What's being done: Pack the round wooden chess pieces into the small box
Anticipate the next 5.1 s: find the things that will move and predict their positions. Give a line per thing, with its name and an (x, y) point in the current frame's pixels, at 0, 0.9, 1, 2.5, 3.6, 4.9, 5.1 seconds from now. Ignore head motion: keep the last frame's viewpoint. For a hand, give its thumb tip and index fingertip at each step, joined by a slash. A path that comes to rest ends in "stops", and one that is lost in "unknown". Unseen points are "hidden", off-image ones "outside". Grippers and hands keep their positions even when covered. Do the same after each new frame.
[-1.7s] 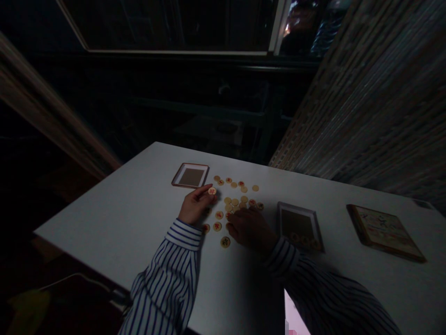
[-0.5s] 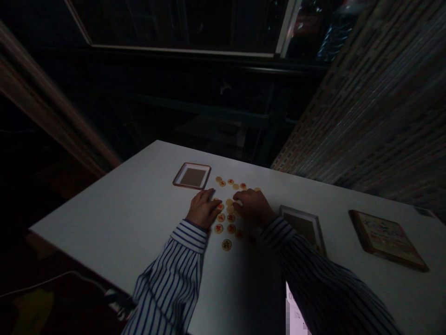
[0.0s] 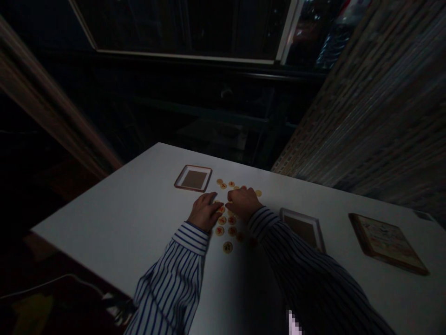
left hand: (220, 213)/(223, 204) (227, 207)/(223, 196) (226, 206)/(224, 196) (224, 201)/(224, 191) (215, 195)/(215, 191) stops
right hand: (228, 204)/(231, 200) (225, 199)/(225, 197) (226, 199)/(226, 198) (228, 200)/(224, 192) (227, 200)/(230, 198) (234, 212)/(227, 209) (233, 212)/(228, 209)

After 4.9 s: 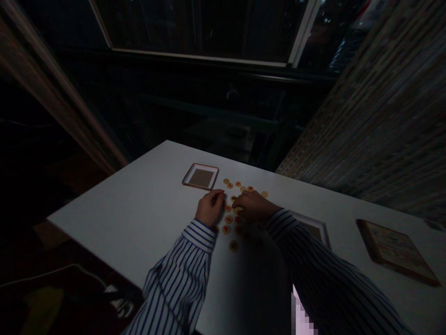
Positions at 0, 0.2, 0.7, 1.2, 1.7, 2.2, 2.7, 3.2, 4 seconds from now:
round wooden chess piece with dark character: (237, 210) (237, 210) (238, 208) (235, 198) (236, 198) (235, 200) (236, 198) (237, 201) (236, 205)
left hand: (223, 195)/(224, 192) (223, 195)/(224, 192) (223, 196)/(225, 192) (230, 202)/(232, 195) (235, 206)/(234, 194) (235, 206)/(235, 197) (235, 203)/(233, 195) (230, 202)/(230, 196) (226, 199)/(227, 195)
right hand: (240, 212)/(233, 209) (240, 212)/(234, 209) (237, 210)/(234, 207) (238, 199)/(235, 199) (238, 198)/(236, 198) (238, 201)/(236, 198) (240, 201)/(235, 194) (239, 204)/(234, 200) (237, 208)/(235, 206)

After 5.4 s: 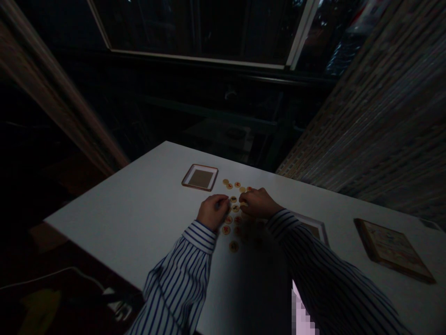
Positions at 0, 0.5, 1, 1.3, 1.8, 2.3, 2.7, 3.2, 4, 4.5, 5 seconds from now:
round wooden chess piece with dark character: (243, 204) (241, 199) (238, 202) (238, 203) (237, 204) (237, 205) (240, 208) (261, 215) (291, 214) hidden hidden
left hand: (227, 201)/(228, 198) (236, 208)/(234, 198) (238, 209)/(237, 200) (237, 209)/(237, 200) (237, 209)/(236, 201) (240, 211)/(237, 202) (242, 214)/(238, 203) (265, 223)/(260, 211) (293, 222)/(290, 211) (293, 231)/(292, 221) (294, 236)/(295, 226)
right hand: (242, 206)/(241, 203) (241, 200)/(241, 196) (240, 204)/(240, 198) (241, 205)/(239, 199) (248, 203)/(246, 195) (275, 200)/(272, 194) (288, 212)/(282, 205) (304, 222)/(297, 214) (311, 221)/(305, 215) (309, 223)/(301, 219) (308, 230)/(301, 226)

